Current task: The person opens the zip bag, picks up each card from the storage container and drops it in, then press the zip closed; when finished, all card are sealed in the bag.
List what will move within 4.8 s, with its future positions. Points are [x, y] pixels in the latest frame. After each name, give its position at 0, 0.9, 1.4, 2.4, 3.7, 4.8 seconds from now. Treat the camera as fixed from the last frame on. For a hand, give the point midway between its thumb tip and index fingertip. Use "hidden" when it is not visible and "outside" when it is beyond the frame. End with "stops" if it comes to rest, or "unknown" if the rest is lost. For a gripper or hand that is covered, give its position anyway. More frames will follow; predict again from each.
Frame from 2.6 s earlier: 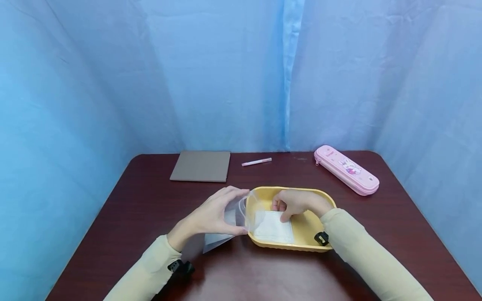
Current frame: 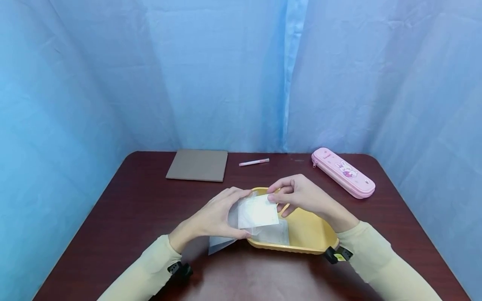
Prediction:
white card: [258, 212] [249, 212] [243, 213] hidden hidden hidden
right hand: [272, 198] [266, 199] [266, 198] [278, 194] [275, 212] [279, 224]

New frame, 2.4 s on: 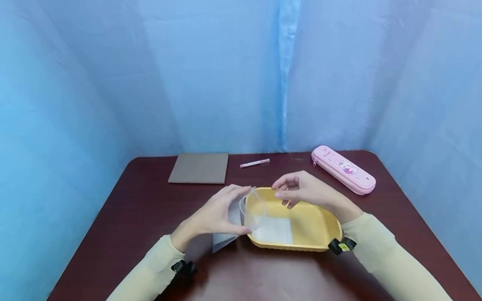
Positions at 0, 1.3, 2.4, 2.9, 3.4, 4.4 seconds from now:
white card: [273, 230] [273, 230] [273, 230] [273, 233] [273, 233] [269, 202]
right hand: [278, 192] [277, 211] [281, 223] [281, 226] [283, 223] [288, 199]

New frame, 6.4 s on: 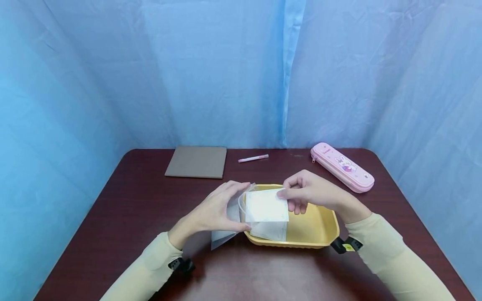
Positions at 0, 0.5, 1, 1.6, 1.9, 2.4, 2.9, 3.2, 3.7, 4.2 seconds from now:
white card: [267, 206] [260, 205] [251, 207] hidden hidden hidden hidden hidden hidden hidden
right hand: [288, 200] [280, 200] [271, 201] [269, 199] [273, 195] [276, 189] [272, 202] [270, 209] [272, 213] [272, 216]

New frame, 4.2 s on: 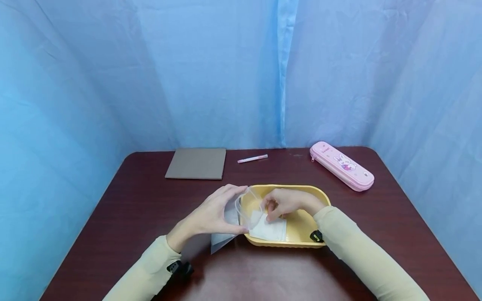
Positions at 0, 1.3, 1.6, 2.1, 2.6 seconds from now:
white card: [268, 227] [267, 226] [267, 226] [266, 206] [274, 205]
right hand: [270, 216] [271, 216] [270, 214] [279, 201] [289, 197]

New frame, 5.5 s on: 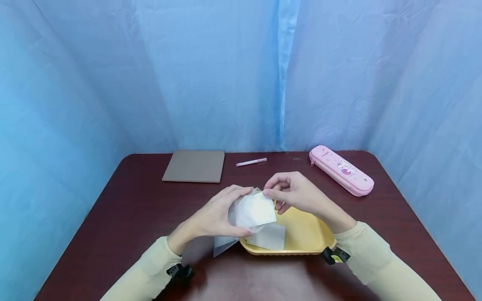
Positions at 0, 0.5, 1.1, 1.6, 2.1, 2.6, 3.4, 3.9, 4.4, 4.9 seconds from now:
right hand: [268, 195] [264, 196] [266, 192] [268, 196] [267, 207] [269, 220] [268, 226] stops

